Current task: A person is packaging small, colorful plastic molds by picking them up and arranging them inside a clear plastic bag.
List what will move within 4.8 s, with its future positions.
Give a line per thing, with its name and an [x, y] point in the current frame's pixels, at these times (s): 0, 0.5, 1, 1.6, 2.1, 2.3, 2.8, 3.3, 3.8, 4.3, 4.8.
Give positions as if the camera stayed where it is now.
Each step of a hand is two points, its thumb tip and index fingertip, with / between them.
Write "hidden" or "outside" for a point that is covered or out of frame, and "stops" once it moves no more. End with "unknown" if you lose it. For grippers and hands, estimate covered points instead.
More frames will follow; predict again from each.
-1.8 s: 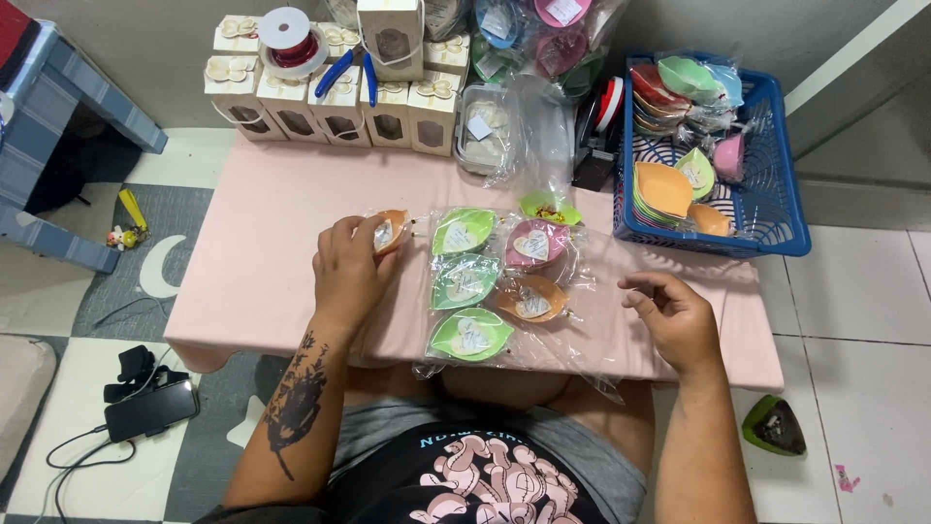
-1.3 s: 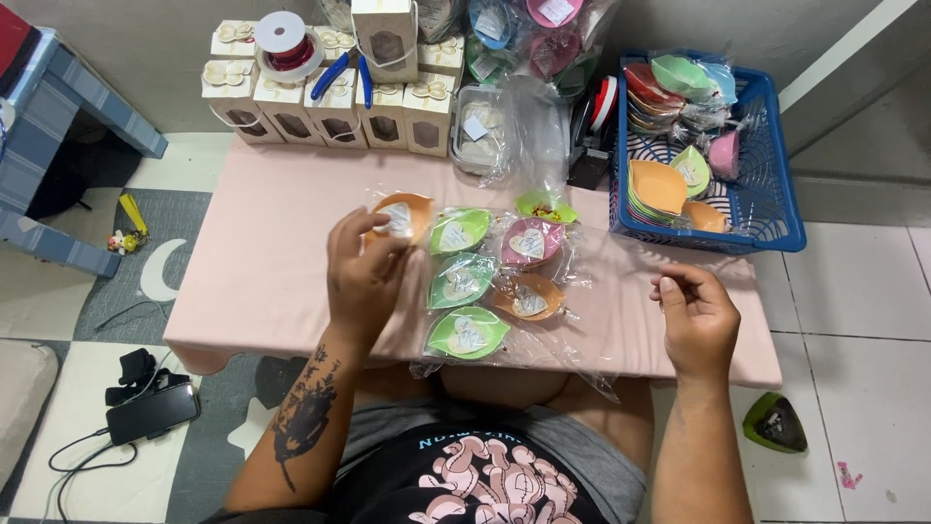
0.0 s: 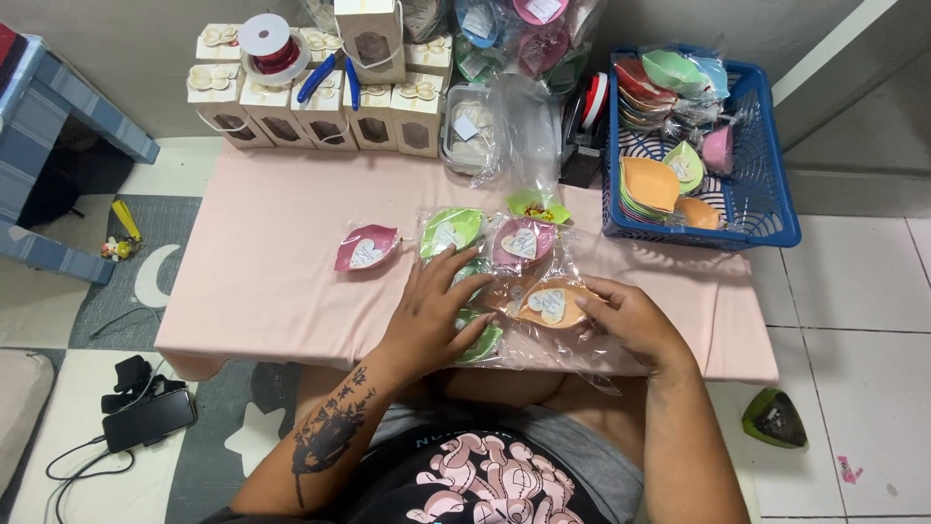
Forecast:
wrapped orange leaf-shaped mold: [554, 306] [526, 298] [518, 301] [517, 296] [514, 299] [519, 299] [519, 299] [519, 299] [519, 299] hidden hidden
wrapped pink leaf-shaped mold: [368, 249] [368, 249] [368, 249] [368, 249] [368, 249] [368, 249] [370, 231] [547, 309] [655, 290] [548, 301] [519, 296]
left hand: [494, 317]/[493, 279] [490, 318]/[493, 282] [490, 318]/[494, 284] [487, 319]/[493, 287] [475, 308]/[481, 279] [414, 263]/[411, 238] [388, 254]/[360, 210] [551, 338]/[556, 288] [502, 321]/[495, 264] [501, 320]/[498, 270] [503, 318]/[502, 269]
right hand: [578, 298]/[573, 275] [553, 324]/[555, 292] [532, 326]/[526, 299] [534, 323]/[521, 301] [532, 320]/[521, 303] [552, 324]/[548, 297] [651, 286]/[644, 283] [562, 338]/[555, 311] [671, 317]/[674, 306] [576, 319]/[574, 312] [547, 311]/[532, 301]

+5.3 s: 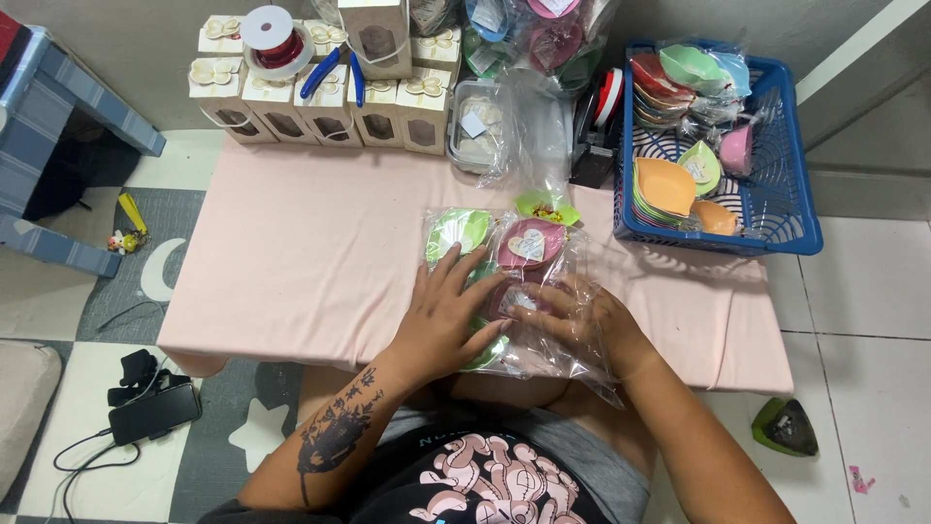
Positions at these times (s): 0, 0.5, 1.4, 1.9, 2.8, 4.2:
wrapped orange leaf-shaped mold: [714, 218] [714, 218] [705, 224] [769, 194] [667, 302] [563, 303]
left hand: [506, 325]/[507, 275] [508, 327]/[509, 291] [506, 316]/[512, 277] [508, 321]/[515, 281] [500, 340]/[509, 305] [553, 390]/[550, 344]
right hand: [547, 328]/[519, 312] [546, 328]/[540, 306] [694, 206]/[694, 202] [794, 178]/[803, 178] [678, 296]/[693, 282] [577, 332]/[575, 300]

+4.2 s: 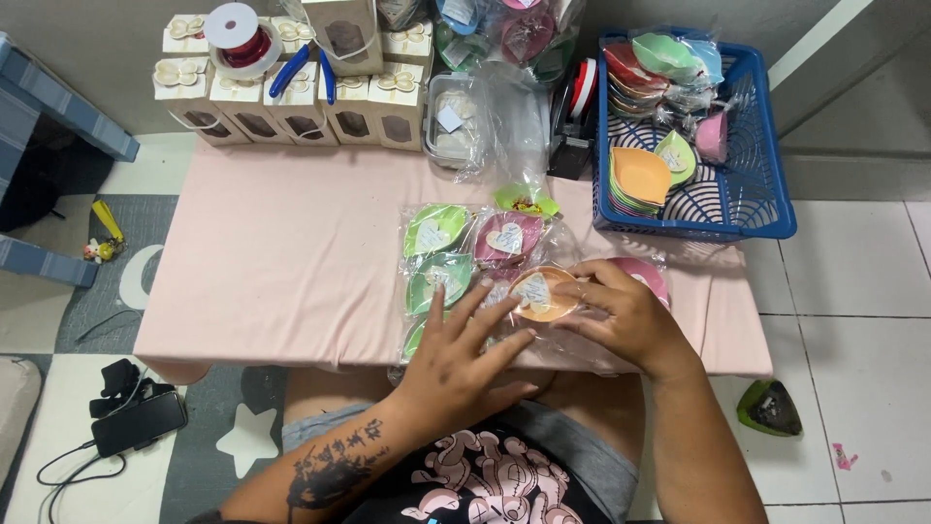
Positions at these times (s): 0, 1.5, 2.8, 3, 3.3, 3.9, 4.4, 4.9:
wrapped orange leaf-shaped mold: [544, 294] [506, 291] [525, 288] [526, 288] [526, 287] [524, 284] [510, 298] [510, 298]
left hand: [535, 381]/[530, 335] [494, 290]/[494, 242] [535, 287]/[538, 232] stops
right hand: [558, 322]/[555, 291] [519, 318]/[513, 282] [538, 315]/[540, 278] [536, 304]/[542, 266] [538, 315]/[544, 272] [543, 309]/[547, 270] [643, 297]/[665, 274] [643, 323]/[649, 304]

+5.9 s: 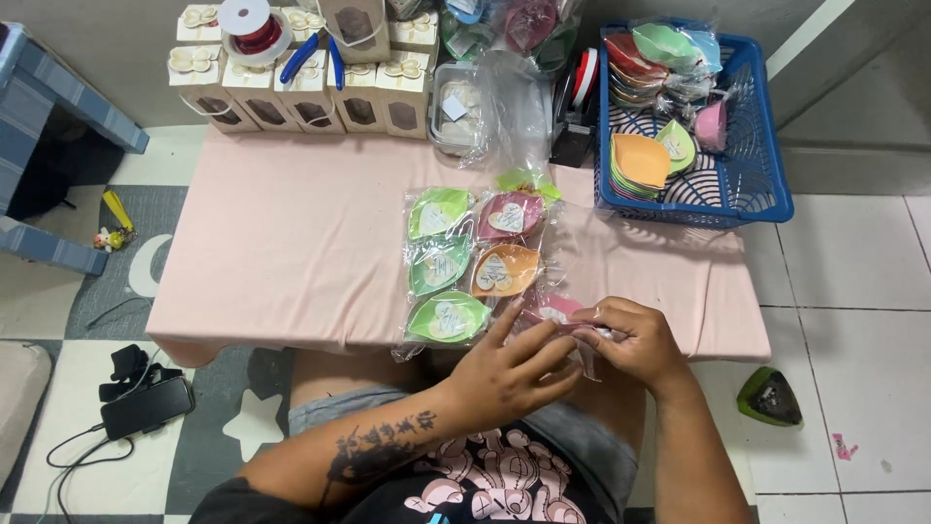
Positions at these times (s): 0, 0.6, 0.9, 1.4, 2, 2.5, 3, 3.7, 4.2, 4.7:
wrapped pink leaf-shaped mold: [554, 314] [524, 317] [524, 326] [526, 318] [525, 320] [523, 322] [515, 319] [510, 327] stops
left hand: [552, 373]/[576, 368] [589, 371]/[587, 370] [585, 375]/[587, 370] [580, 369]/[581, 367] [581, 369]/[583, 367] [580, 368]/[586, 364] [592, 371]/[588, 369] [597, 367]/[596, 371] [517, 271]/[512, 221] [525, 278]/[519, 223]
right hand: [578, 335]/[573, 317] [564, 334]/[554, 324] [560, 339]/[544, 324] [566, 333]/[559, 332] [570, 341]/[553, 310] [555, 336]/[543, 305] [550, 330]/[534, 325] [544, 324]/[542, 309] [545, 324]/[543, 302] [540, 330]/[533, 315]

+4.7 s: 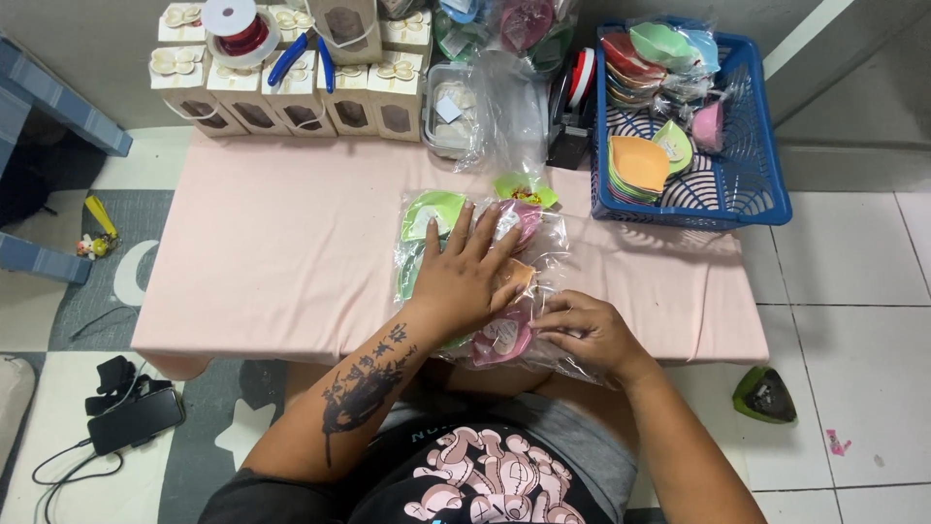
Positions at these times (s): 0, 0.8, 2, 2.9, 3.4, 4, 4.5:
wrapped lime green leaf-shaped mold: [672, 148] [676, 139] [670, 282] [589, 311] [556, 322] [522, 331] [511, 337]
left hand: [523, 285]/[517, 228] [524, 281]/[518, 226] [521, 278]/[517, 222] [508, 335]/[514, 278] [518, 380]/[515, 374] [486, 362]/[482, 360] [487, 361]/[490, 354]
right hand: [539, 337]/[532, 322] [671, 182]/[678, 164] [711, 317]/[706, 306] [623, 317]/[628, 299] [592, 327]/[594, 303] [563, 329]/[560, 305] [547, 335]/[541, 316]

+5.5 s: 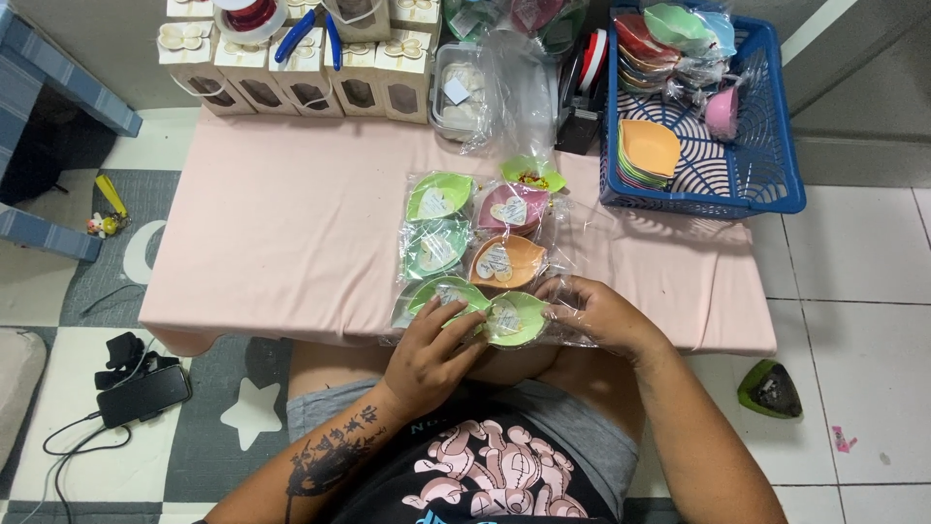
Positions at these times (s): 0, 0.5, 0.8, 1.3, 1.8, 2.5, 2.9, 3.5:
wrapped mint green leaf-shaped mold: [678, 26] [678, 26] [678, 26] [678, 26] [678, 26] [678, 26] [690, 9] [698, 210]
left hand: [486, 340]/[486, 340] [517, 296]/[521, 244] [497, 283]/[503, 235] [523, 275]/[518, 215] [522, 276]/[518, 216] [524, 274]/[524, 203] [526, 275]/[524, 204] [520, 278]/[516, 218]
right hand: [542, 307]/[535, 290] [546, 303]/[539, 287] [542, 311]/[539, 297] [565, 310]/[562, 291] [672, 237]/[659, 227] [713, 41]/[713, 24] [711, 43]/[712, 31] [730, 248]/[730, 236]

